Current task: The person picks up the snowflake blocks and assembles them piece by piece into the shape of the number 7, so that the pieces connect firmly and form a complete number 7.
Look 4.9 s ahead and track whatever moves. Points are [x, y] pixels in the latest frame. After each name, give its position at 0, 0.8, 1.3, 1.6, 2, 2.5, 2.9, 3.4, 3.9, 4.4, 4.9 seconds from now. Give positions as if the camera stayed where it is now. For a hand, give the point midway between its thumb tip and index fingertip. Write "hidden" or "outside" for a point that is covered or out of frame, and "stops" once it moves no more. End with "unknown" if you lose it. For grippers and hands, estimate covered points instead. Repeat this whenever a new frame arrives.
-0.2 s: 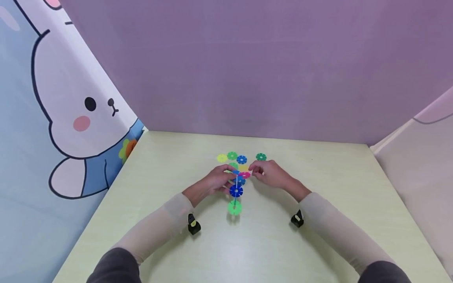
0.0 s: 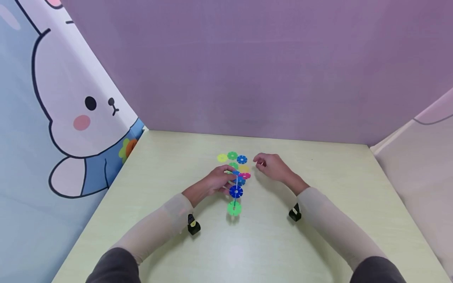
teal snowflake block: [261, 156] [261, 156] [261, 156] [261, 156] [262, 155] [263, 157] [261, 163] [258, 172] [259, 177] stops
right hand: [253, 164] [261, 153] [261, 155] [262, 155] [263, 154] [264, 155] [261, 161] [257, 170] [257, 173] stops

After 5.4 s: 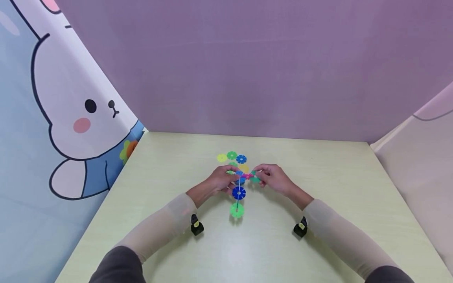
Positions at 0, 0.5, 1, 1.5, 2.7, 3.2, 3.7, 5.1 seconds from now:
chain of joined multicolored snowflake blocks: [239, 193] [238, 194] [236, 193] [232, 195] [220, 195] [212, 197] [208, 199] [213, 197]
teal snowflake block: [256, 177] [255, 180] [254, 179] [252, 180] [238, 178] [230, 180] [228, 180] [232, 180]
left hand: [239, 175] [239, 178] [240, 173] [247, 177] [238, 179] [230, 180] [227, 183] [231, 182]
right hand: [253, 174] [253, 178] [253, 178] [250, 177] [246, 175] [243, 177] [237, 180] [243, 181]

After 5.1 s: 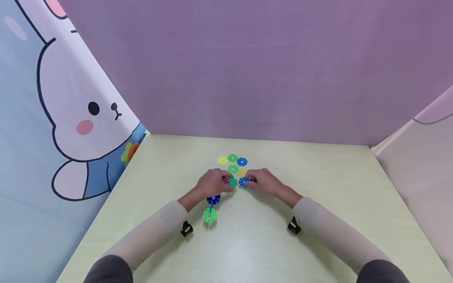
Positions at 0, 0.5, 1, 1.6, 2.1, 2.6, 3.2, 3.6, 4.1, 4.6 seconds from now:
right hand: [244, 184] [243, 186] [242, 185] [239, 186] [242, 184] [241, 175] stops

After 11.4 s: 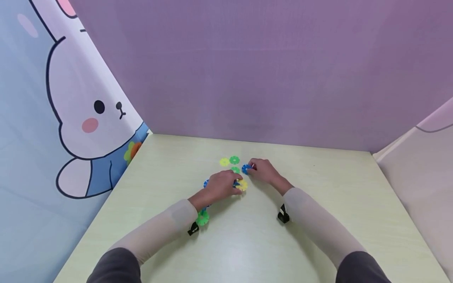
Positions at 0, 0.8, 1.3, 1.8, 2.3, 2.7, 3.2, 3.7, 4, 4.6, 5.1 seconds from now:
chain of joined multicolored snowflake blocks: [205, 210] [205, 208] [202, 210] [202, 210] [201, 210] [202, 210] [199, 211] stops
blue snowflake block: [246, 169] [249, 179] [250, 184] [249, 184] [248, 182] [247, 182] [246, 185] [247, 189] stops
right hand: [246, 170] [250, 181] [251, 186] [249, 186] [248, 186] [247, 186] [245, 190] [245, 175] [239, 170] [233, 171] [234, 171]

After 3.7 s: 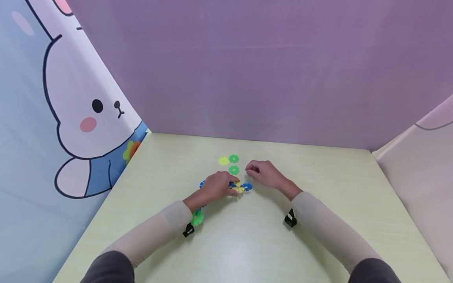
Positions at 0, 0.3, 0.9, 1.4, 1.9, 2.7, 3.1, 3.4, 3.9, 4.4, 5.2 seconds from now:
chain of joined multicolored snowflake blocks: [199, 211] [198, 211] [197, 211] [198, 211] [197, 211] [197, 209] [200, 208] [200, 208] [200, 207] [204, 207] [204, 203]
light green snowflake block: [234, 170] [234, 170] [234, 170] [234, 170] [238, 169] [248, 175] [252, 179] [254, 181] [254, 182] [254, 181] [254, 178]
right hand: [245, 172] [239, 168] [233, 168] [234, 169] [238, 169] [246, 174] [251, 178] [254, 180] [254, 180] [254, 180] [253, 177]

